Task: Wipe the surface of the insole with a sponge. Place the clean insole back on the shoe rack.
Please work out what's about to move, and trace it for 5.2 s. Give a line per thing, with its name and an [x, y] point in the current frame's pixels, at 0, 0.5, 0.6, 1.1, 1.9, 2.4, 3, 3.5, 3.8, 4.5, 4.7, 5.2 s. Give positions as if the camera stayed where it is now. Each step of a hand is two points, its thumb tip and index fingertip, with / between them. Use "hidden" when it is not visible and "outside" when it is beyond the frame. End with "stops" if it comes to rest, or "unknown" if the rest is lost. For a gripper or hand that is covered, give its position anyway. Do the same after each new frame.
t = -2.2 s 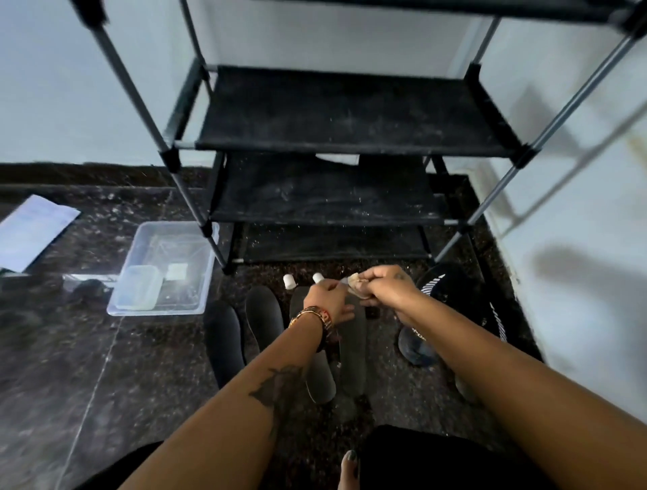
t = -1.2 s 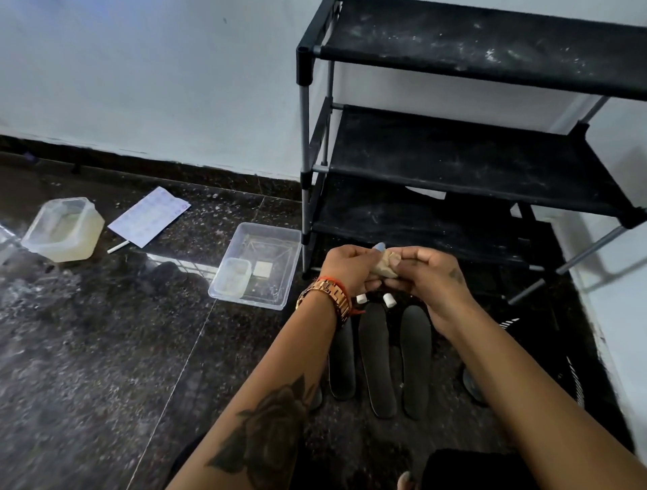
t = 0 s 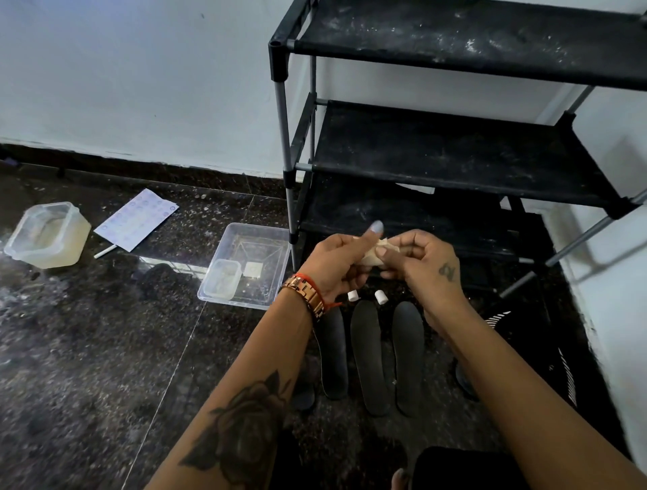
beige sponge: [375, 254] [371, 253] [373, 256] [354, 258] [328, 258] [276, 273] [236, 278] [226, 283] [220, 286] [226, 280] stops
black insole: [304, 389] [304, 389] [304, 389] [304, 389] [304, 389] [304, 389] [304, 389] [304, 389] [304, 389] [304, 389] [304, 389] [291, 344]
left hand: [379, 232]/[371, 246] [364, 264]/[362, 240] [363, 271]/[364, 241] [349, 262]/[352, 245] [317, 264]/[320, 247] [247, 277]/[249, 268] [213, 288]/[215, 281] [207, 289]/[211, 284] [208, 294]/[210, 287] [285, 321]/[277, 316] [294, 351]/[274, 337] [292, 361]/[282, 352]
right hand: [377, 247]/[384, 245] [374, 247]/[373, 234] [373, 245]/[368, 242] [352, 243]/[353, 241] [329, 262]/[318, 244] [285, 278]/[274, 260] [240, 280]/[231, 266] [223, 266]/[218, 264] [221, 283]/[216, 281] [319, 322]/[323, 308] [331, 348]/[338, 329] [338, 337]/[341, 321]

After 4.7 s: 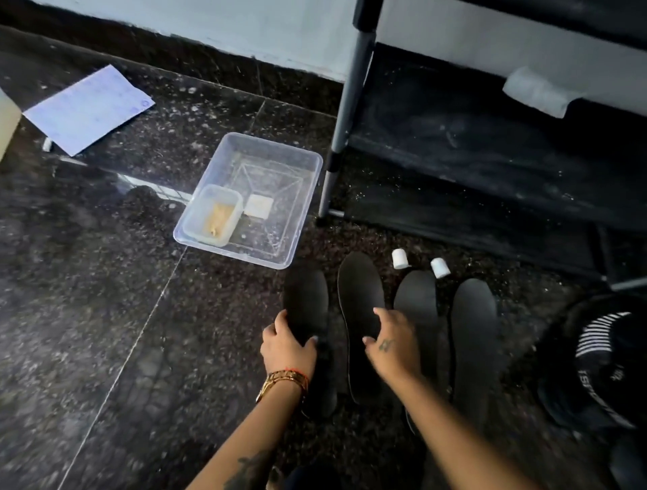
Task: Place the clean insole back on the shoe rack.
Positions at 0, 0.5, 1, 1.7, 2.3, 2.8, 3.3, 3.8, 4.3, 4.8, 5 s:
black insole: [311, 333] [311, 336] [329, 305] hidden hidden hidden hidden hidden hidden hidden hidden
black insole: [360, 321] [363, 329] [399, 303] hidden hidden outside hidden hidden hidden hidden hidden
grey insole: [420, 328] [420, 328] [420, 328] [420, 328] [420, 328] [420, 328] [420, 328] [420, 328] [420, 328] [420, 352] [427, 351]
left hand: [313, 333]/[283, 309] [307, 345]/[293, 328] [309, 311]/[312, 297] unknown
right hand: [365, 334]/[375, 306] [376, 319]/[382, 297] [417, 285]/[423, 257] unknown

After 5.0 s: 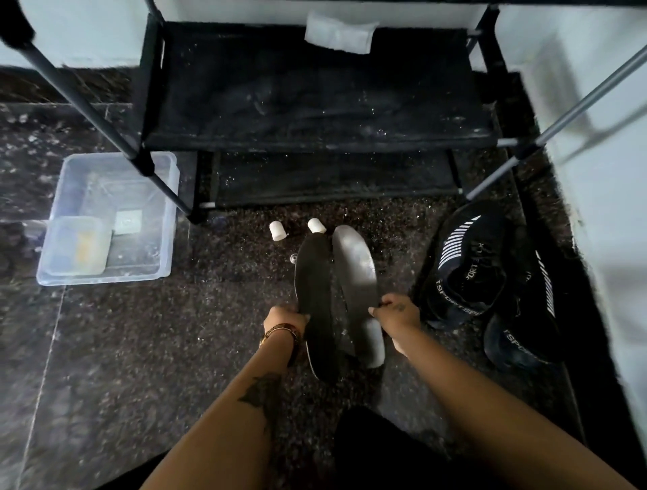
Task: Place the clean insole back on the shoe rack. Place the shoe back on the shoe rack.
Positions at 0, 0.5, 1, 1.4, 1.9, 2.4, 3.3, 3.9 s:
grey insole: [316, 306] [332, 293] hidden hidden hidden hidden outside outside
grey insole: [358, 295] [383, 262] hidden hidden hidden hidden hidden hidden
left hand: [307, 316]/[303, 312] [307, 284]/[302, 281] [324, 171]/[333, 149] unknown
right hand: [370, 308]/[375, 304] [392, 269]/[395, 259] outside unknown

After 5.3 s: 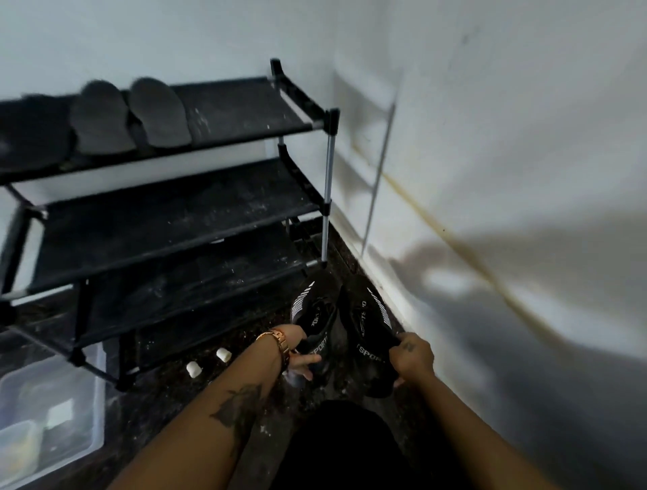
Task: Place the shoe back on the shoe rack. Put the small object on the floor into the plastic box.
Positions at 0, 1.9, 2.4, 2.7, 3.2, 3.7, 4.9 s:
black sport shoe: [315, 318] hidden [214, 91] [217, 89] [219, 91] [219, 91] hidden
black sport shoe: [370, 331] [283, 90] [276, 85] [277, 85] [285, 87] [285, 87] hidden
right hand: [394, 354]/[387, 346] [303, 62]/[298, 62] [303, 47]/[304, 82] [294, 53]/[296, 84] [268, 100]/[291, 90] [198, 278]/[214, 261] [214, 362]/[211, 352]

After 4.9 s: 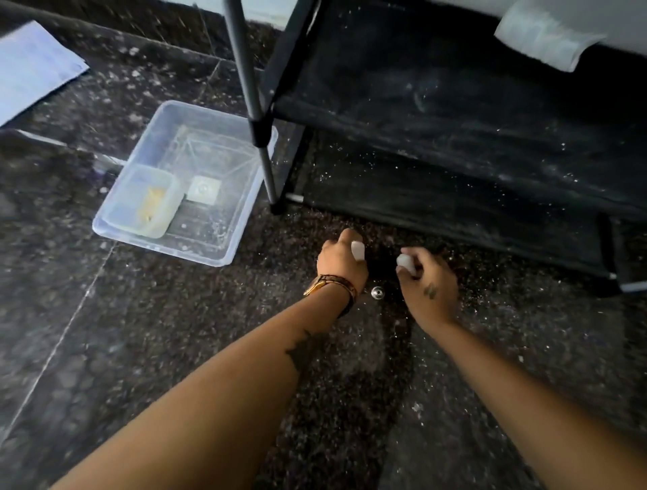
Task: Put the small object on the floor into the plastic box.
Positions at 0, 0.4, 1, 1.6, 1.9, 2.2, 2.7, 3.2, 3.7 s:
small white cap: [358, 251] [260, 231] [194, 203] stops
small white cap: [406, 264] [310, 268] [224, 209] [229, 209] [229, 209] [229, 209] [229, 209] hidden hidden
tiny shiny metal piece: [377, 293] [377, 293] [377, 293] [377, 293] [377, 293] [377, 293] [343, 277] [205, 224] hidden
left hand: [358, 251]/[355, 237] [264, 241]/[265, 216] [188, 208]/[196, 195] [206, 206]/[193, 182] [284, 239]/[272, 209] [330, 282]/[325, 244] [308, 272]/[302, 233] [182, 224]/[169, 187] [166, 218]/[160, 190]
right hand: [401, 267]/[402, 251] [306, 271]/[307, 251] [227, 202]/[222, 193] [213, 218]/[210, 193] [304, 239]/[306, 217] [365, 293]/[367, 268] [338, 282]/[338, 274] [209, 224]/[210, 220] [183, 215]/[201, 213]

